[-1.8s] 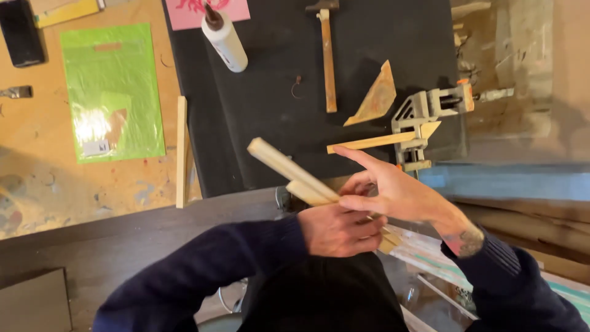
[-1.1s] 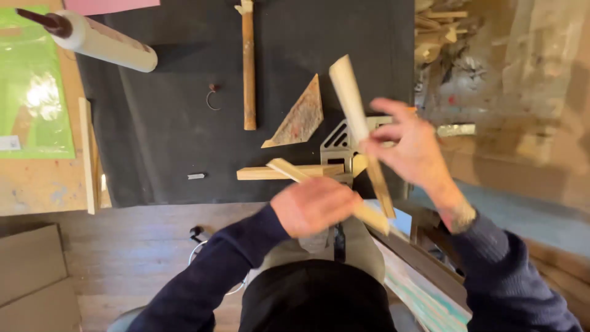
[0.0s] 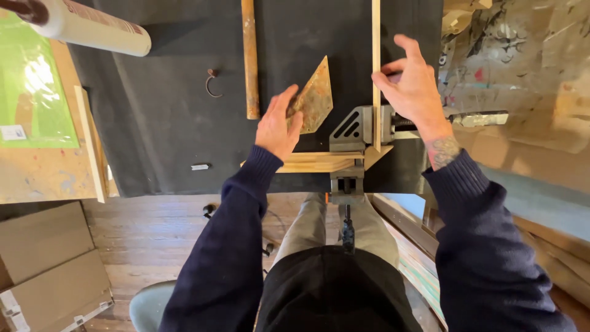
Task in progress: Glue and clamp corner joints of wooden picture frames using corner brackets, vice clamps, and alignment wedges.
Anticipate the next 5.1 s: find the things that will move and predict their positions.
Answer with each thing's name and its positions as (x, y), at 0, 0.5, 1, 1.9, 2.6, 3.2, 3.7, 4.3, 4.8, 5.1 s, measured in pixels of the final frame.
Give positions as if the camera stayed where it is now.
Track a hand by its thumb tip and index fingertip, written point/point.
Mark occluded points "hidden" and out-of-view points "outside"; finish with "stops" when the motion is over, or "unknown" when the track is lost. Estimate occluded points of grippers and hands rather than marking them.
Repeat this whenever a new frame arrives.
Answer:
long mitred wooden frame strip: (376, 69) (369, 64) (364, 65) (370, 64) (367, 63) (354, 74) stops
short mitred wooden frame strip: (304, 166) (304, 166) (304, 166) (304, 166) (304, 166) (294, 165) (290, 165) (316, 160) (324, 167) (319, 165)
paint-stained triangular wedge: (313, 101) (351, 119) (352, 121) (357, 122) (352, 120) (345, 131) (329, 136) (330, 129) (335, 125) (330, 125)
corner clamp screw with dark handle: (348, 232) (348, 232) (348, 232) (348, 232) (348, 232) (348, 232) (348, 232) (348, 232) (330, 236) (326, 235)
left hand: (297, 112)/(294, 90) (336, 132)/(340, 100) (340, 137)/(343, 106) (344, 137)/(344, 106) (338, 136)/(337, 106) (291, 178)/(293, 143) (273, 174)/(281, 156) (311, 175)/(326, 163) (312, 175)/(321, 166) (311, 172)/(318, 166)
right hand: (376, 75)/(399, 36) (373, 82)/(394, 45) (371, 77)/(387, 44) (377, 75)/(393, 42) (374, 77)/(384, 53) (349, 151)/(334, 104) (335, 155)/(323, 114) (334, 150)/(327, 107) (323, 240)/(338, 230) (338, 233)/(319, 231)

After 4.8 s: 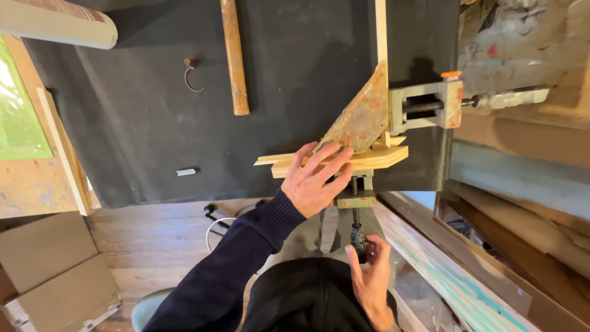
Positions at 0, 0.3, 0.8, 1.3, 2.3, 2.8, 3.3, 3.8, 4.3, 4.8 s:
long mitred wooden frame strip: (382, 51) (382, 51) (382, 51) (382, 51) (382, 51) (391, 37) (390, 32) (394, 32) (383, 35) (383, 35)
short mitred wooden frame strip: (346, 162) (341, 161) (341, 163) (341, 160) (334, 169) stops
paint-stained triangular wedge: (362, 116) (356, 116) (357, 119) (354, 117) (364, 121) (371, 108) stops
left hand: (337, 177)/(348, 166) (335, 174)/(344, 167) (335, 175)/(344, 169) (334, 174)/(342, 168) (363, 185)/(365, 166) (383, 175)/(392, 137) (382, 173)/(394, 137) (380, 172)/(391, 139) stops
right hand: (350, 247)/(367, 235) (366, 238)/(344, 235) (358, 245)/(355, 237) (352, 246)/(358, 234) (442, 180)/(429, 172) (391, 16)/outside (397, 8)/outside (396, 14)/outside (525, 109)/(516, 98) (504, 125)/(507, 95)

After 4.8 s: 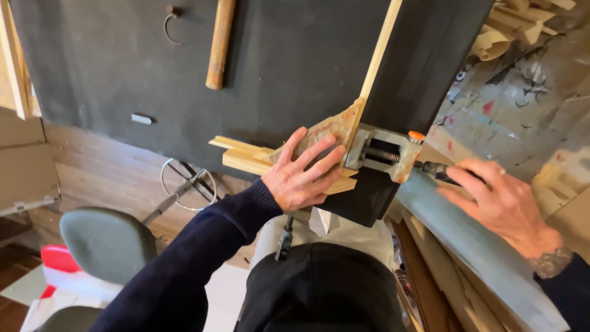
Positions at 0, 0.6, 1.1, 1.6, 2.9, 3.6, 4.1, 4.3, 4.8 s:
short mitred wooden frame strip: (289, 172) (287, 173) (282, 173) (283, 174) (302, 182) (268, 178) stops
paint-stained triangular wedge: (332, 131) (329, 130) (324, 126) (327, 131) (320, 124) (309, 147) stops
corner clamp screw with paint-stained handle: (452, 174) (447, 172) (446, 168) (426, 167) (420, 171) stops
left hand: (320, 197)/(337, 169) (318, 196)/(333, 171) (314, 196)/(332, 169) (315, 191)/(331, 169) (300, 186)/(326, 167) (233, 159)/(247, 152) (242, 159)/(254, 153) stops
right hand: (443, 191)/(456, 166) (436, 185)/(448, 158) (451, 159)/(447, 172) (423, 174)/(438, 171) (261, 220)/(302, 227) (273, 193)/(312, 191) (275, 194)/(309, 190) stops

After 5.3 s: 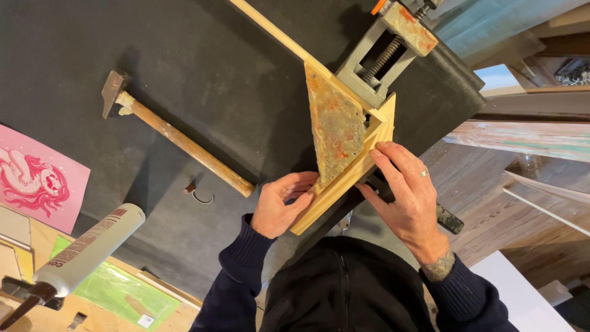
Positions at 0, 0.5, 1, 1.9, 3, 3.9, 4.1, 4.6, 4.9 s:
short mitred wooden frame strip: (341, 182) (350, 178) (377, 177) (364, 175) (355, 181) (325, 177) (325, 180) (325, 181) (325, 186)
corner clamp screw with dark handle: (447, 219) (447, 219) (447, 219) (447, 219) (447, 219) (421, 216) (423, 217) (412, 216) (407, 217)
left hand: (311, 193)/(316, 176) (312, 193)/(316, 175) (310, 196)/(314, 176) (307, 196)/(309, 176) (302, 196)/(303, 177) (296, 191)/(301, 172) (297, 193)/(301, 174) stops
right hand: (363, 183)/(376, 151) (365, 184)/(379, 151) (381, 184)/(396, 149) (416, 128)/(429, 110) (441, 227)/(465, 196) (433, 219)/(423, 212) (437, 216)/(423, 216) (405, 219)/(410, 204) (394, 213)/(409, 215)

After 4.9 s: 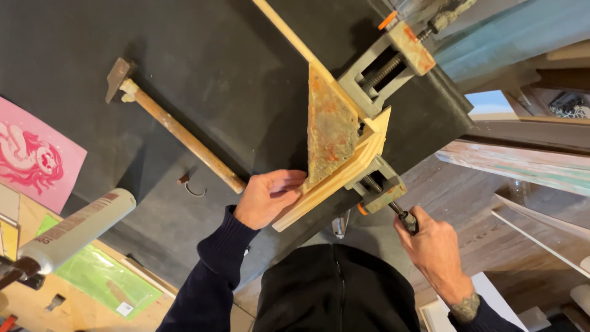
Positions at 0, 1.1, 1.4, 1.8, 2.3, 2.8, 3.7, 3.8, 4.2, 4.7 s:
corner clamp screw with dark handle: (408, 221) (458, 264) (418, 239) (422, 230) (435, 234) (437, 236) (417, 217) (417, 213) (423, 212) (429, 238)
corner clamp screw with paint-stained handle: (450, 15) (450, 15) (450, 15) hidden hidden hidden (479, 30) (476, 30) (478, 27) outside
left hand: (297, 191)/(303, 174) (341, 247)/(338, 241) (403, 240)/(402, 228) (418, 234)/(415, 222) (425, 235)/(422, 220) (430, 237)/(426, 224) (438, 198)/(435, 215) (437, 194)/(443, 213) (431, 197)/(437, 203) (387, 229)/(372, 229)
right hand: (395, 217)/(410, 220) (401, 257)/(404, 222) (440, 185)/(453, 164) (390, 143)/(408, 130) (411, 151)/(426, 124) (439, 186)/(456, 132) (478, 38)/(490, 11) (476, 43)/(492, 22) (485, 39)/(504, 20) (510, 19)/outside

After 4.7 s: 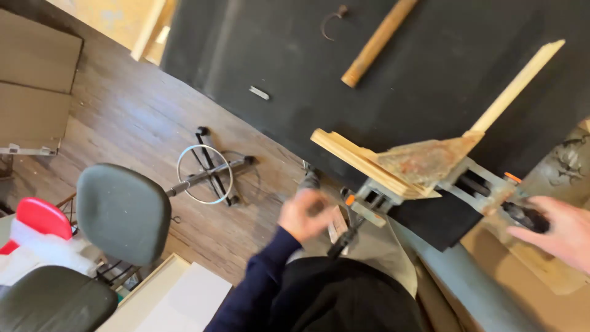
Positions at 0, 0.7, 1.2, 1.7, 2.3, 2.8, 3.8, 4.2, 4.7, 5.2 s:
wooden-handled hammer: (380, 39) (380, 39) (380, 39) (380, 39) (380, 39) (380, 39) (383, 40) outside (549, 148) (568, 162)
small strip of metal V-nails: (260, 93) (217, 114) (183, 171) (197, 177) (210, 144) (209, 119) (206, 81) stops
single metal V-nail: hidden hidden hidden (194, 180) (225, 165) (243, 156) (321, 228) (334, 216) (360, 236) (366, 219)
corner clamp screw with paint-stained handle: (527, 218) hidden hidden hidden (510, 192) stops
left hand: (329, 207)/(318, 195) (213, 118)/(212, 111) (172, 172)/(188, 167) (181, 178)/(196, 176) (194, 142)/(204, 139) (204, 87)/(201, 73) (318, 227)/(315, 222) (331, 215)/(330, 212) (355, 233)/(353, 229) (361, 219)/(358, 214)
right hand: (509, 221)/(523, 201) (232, 169)/(231, 171) (176, 177)/(169, 159) (191, 184)/(185, 168) (219, 174)/(226, 174) (249, 161)/(249, 160) outside (543, 190)/(551, 183) (520, 205)/(532, 209) (526, 195)/(537, 202)

